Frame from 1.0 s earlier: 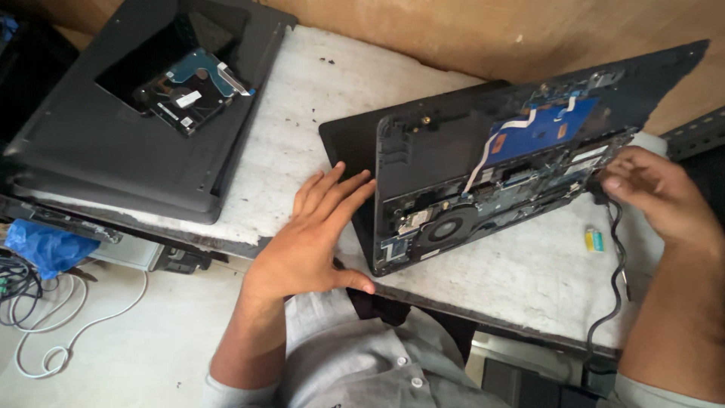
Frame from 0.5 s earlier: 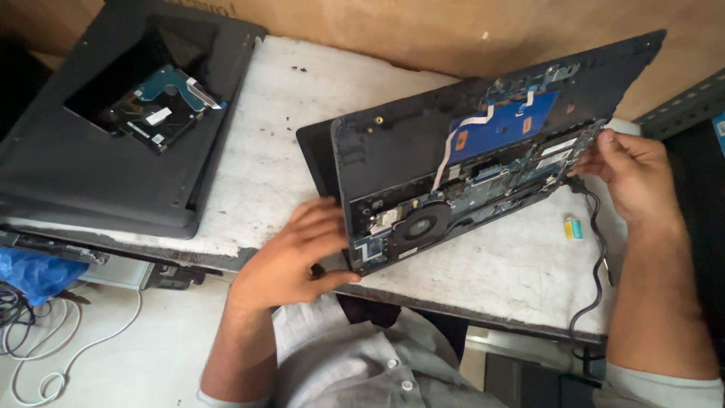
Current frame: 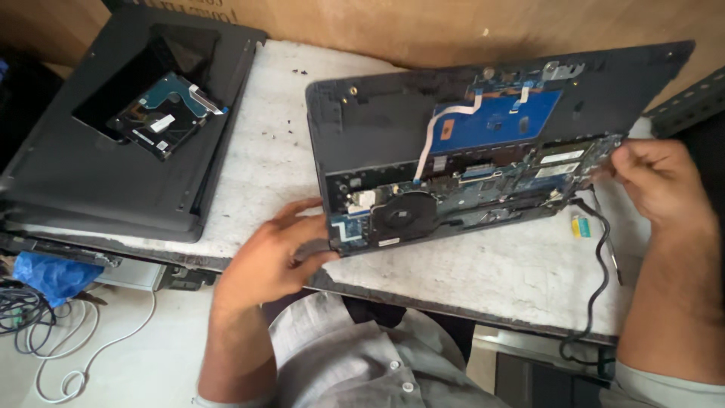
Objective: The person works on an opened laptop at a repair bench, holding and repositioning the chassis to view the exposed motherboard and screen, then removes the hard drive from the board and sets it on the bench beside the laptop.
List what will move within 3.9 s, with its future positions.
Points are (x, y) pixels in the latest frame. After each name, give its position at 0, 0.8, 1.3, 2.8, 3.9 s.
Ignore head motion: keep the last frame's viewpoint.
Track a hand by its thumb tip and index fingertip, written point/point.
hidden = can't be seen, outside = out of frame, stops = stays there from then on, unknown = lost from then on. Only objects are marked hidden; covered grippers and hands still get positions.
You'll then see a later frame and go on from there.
opened black laptop with exposed motherboard: (470, 159) (448, 148) (473, 163) (464, 177) (487, 165)
left hand: (334, 259)/(337, 237) (325, 190)/(324, 146) (358, 194)/(358, 158) (319, 211)/(321, 169) (336, 215)/(336, 167)
right hand: (620, 155)/(604, 165) (596, 218)/(580, 218) (603, 230)/(586, 219) (648, 221)/(654, 185) (667, 206)/(671, 149)

